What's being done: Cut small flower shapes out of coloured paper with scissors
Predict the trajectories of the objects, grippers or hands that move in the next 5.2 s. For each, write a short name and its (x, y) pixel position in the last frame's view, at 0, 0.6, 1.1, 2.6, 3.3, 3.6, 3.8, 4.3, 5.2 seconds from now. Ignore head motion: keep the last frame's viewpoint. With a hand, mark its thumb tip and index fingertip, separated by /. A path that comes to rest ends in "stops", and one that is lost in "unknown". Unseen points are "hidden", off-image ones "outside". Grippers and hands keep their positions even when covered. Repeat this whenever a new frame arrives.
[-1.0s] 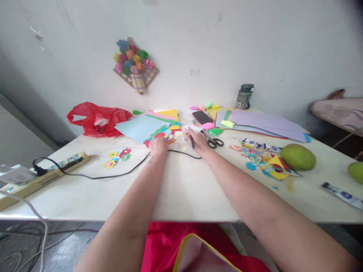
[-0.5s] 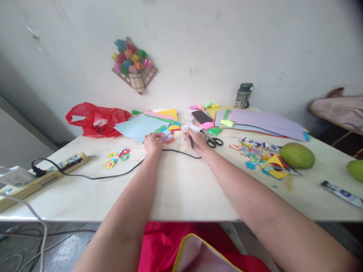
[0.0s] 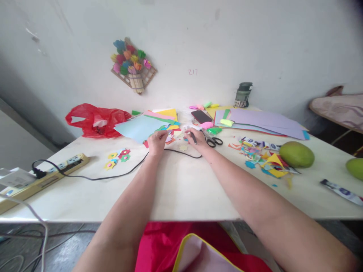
black-handled scissors: (211, 140) (211, 140) (211, 140) hidden (193, 136) (191, 140) (190, 141) (188, 143) (187, 143)
small lilac paper piece: (167, 135) (181, 136) (177, 138) (177, 137) (174, 136) stops
left hand: (167, 133)/(168, 134) (178, 136)/(176, 132) (177, 135)/(172, 139) (177, 135)/(174, 138) (175, 135)/(174, 135) (174, 135)/(173, 135) stops

